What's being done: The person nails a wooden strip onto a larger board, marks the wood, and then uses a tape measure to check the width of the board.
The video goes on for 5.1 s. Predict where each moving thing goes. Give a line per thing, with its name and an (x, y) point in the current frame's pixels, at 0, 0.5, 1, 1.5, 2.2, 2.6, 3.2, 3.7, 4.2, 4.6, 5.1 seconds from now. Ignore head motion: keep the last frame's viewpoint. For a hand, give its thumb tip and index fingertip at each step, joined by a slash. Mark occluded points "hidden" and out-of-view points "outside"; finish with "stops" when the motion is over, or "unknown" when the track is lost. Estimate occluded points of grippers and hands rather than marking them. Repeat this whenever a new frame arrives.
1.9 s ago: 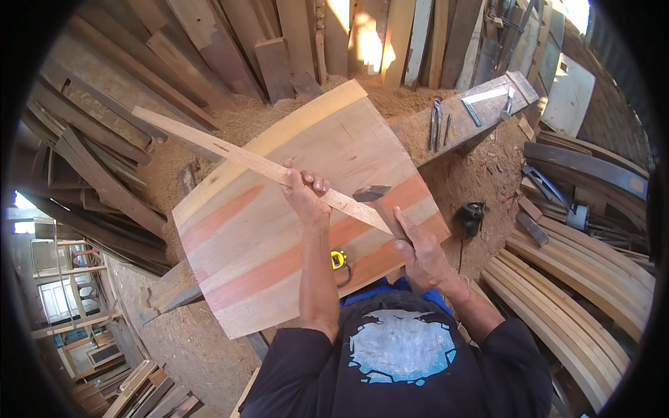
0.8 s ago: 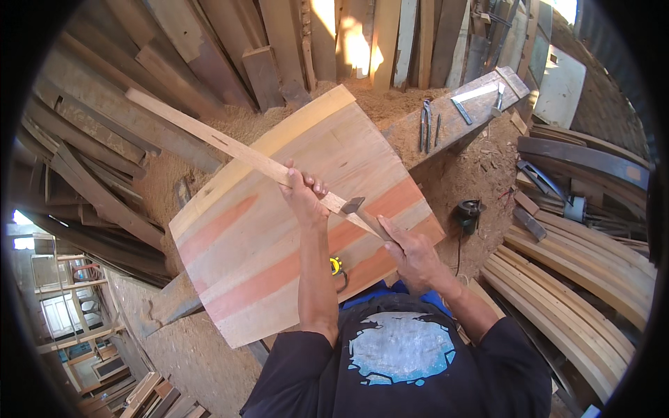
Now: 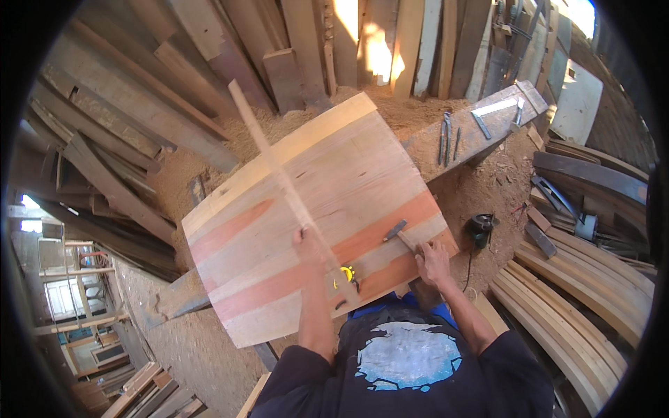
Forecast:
long thin wooden strip: (293, 199) (255, 252) (252, 251) (250, 244) (250, 244) (250, 244) (250, 244) (256, 238) (264, 213) (298, 179) (382, 171)
hammer with wooden handle: (412, 245) (415, 245) (415, 245) (415, 245) (415, 245) (415, 245) (415, 245) (415, 245) (406, 243) (359, 242) (373, 266)
dark pencil: (457, 144) (457, 144) (457, 144) (457, 144) (457, 144) (457, 144) (457, 144) (472, 151) (404, 244) (369, 243) (429, 262)
left hand: (306, 226)/(311, 230) (280, 288)/(270, 289) (281, 288)/(261, 289) (335, 207)/(307, 208) (328, 207)/(302, 211) (328, 205)/(303, 207) (321, 214)/(297, 207) (274, 268)/(263, 271) (280, 235)/(275, 234) (318, 196)/(313, 195) (374, 176)/(352, 168)
right hand: (418, 260)/(422, 243) (369, 275)/(362, 251) (353, 291)/(333, 269) (374, 251)/(373, 233) (450, 136)/(445, 128) (435, 200)/(435, 198) (463, 147)/(467, 146) (471, 159)/(477, 151) (409, 259)/(414, 245) (364, 262)/(369, 240) (424, 276)/(435, 254)

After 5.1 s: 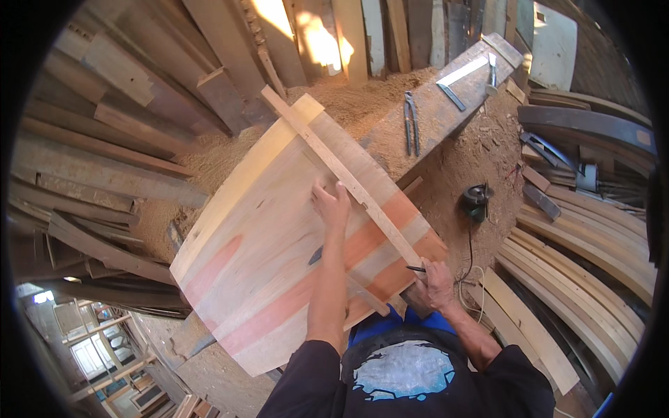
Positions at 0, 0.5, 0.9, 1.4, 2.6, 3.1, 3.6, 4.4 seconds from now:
long thin wooden strip: (347, 180) (357, 188) (358, 186) (359, 190) (358, 185) (358, 186) (360, 190) (358, 192)
dark pencil: (418, 269) (427, 262) (429, 260) (432, 264) (434, 264) (435, 264) (437, 261) (443, 265)
left hand: (341, 184)/(317, 179) (345, 165)/(316, 150) (342, 164)/(319, 150) (342, 164)/(317, 150) (347, 164)/(321, 150) (344, 165)/(320, 151) (340, 164)/(318, 151) unknown
right hand: (417, 282)/(424, 257) (422, 281)/(427, 262) (424, 281)/(429, 259) (427, 281)/(432, 263) (427, 281)/(433, 266) (427, 281)/(434, 265) (426, 281)/(435, 266) (431, 277)/(429, 272)

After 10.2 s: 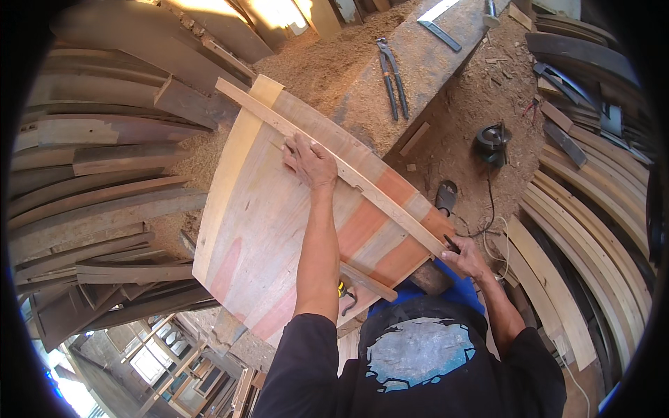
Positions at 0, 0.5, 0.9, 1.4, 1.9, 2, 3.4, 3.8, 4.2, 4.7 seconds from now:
long thin wooden strip: (343, 171) (343, 171) (344, 173) (345, 173) (343, 171) (343, 172) (351, 172) (346, 166) (350, 170) (330, 196)
dark pencil: (452, 245) (451, 245) (450, 246) (449, 245) (450, 244) (449, 245) (414, 200) (375, 182) (411, 215) (426, 238)
right hand: (444, 256)/(444, 251) (443, 256)/(445, 251) (442, 257)/(443, 252) (442, 255)/(443, 253) (442, 257)/(442, 252) (442, 257)/(442, 252) (402, 198)/(401, 189) (369, 183)/(363, 174) (409, 214)/(409, 212) (428, 249)/(436, 243)

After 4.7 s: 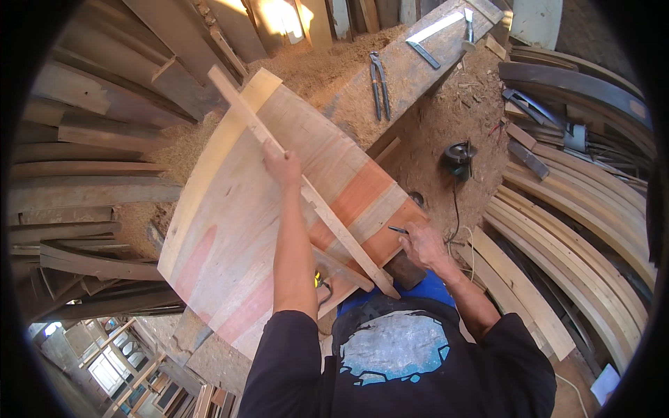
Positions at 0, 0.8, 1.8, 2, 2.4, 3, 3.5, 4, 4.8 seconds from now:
long thin wooden strip: (307, 190) (263, 297) (300, 179) (299, 180) (300, 188) (293, 185) (296, 187) (298, 188) (290, 182)
dark pencil: (399, 230) (342, 260) (381, 241) (379, 248) (373, 245) (398, 244) (398, 257) stops
left hand: (283, 151)/(260, 141) (217, 287)/(214, 288) (306, 238)/(292, 218) (297, 237)/(281, 217) (292, 168)/(259, 163) (268, 153)/(245, 149) (267, 151)/(243, 146) (267, 151)/(243, 146) (261, 146)/(239, 139)
right hand: (402, 239)/(409, 234) (354, 273)/(346, 251) (379, 249)/(383, 242) (376, 255)/(382, 241) (374, 255)/(379, 241) (395, 248)/(398, 242) (392, 264)/(396, 261) stops

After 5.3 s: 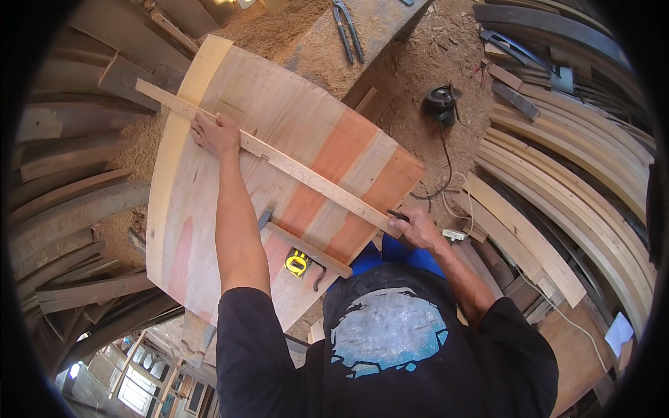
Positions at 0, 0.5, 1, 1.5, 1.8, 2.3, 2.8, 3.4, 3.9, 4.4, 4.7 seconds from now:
long thin wooden strip: (266, 153) (262, 154) (263, 151) (258, 147) (258, 143) (259, 143) (259, 143) (256, 143) (270, 151) stops

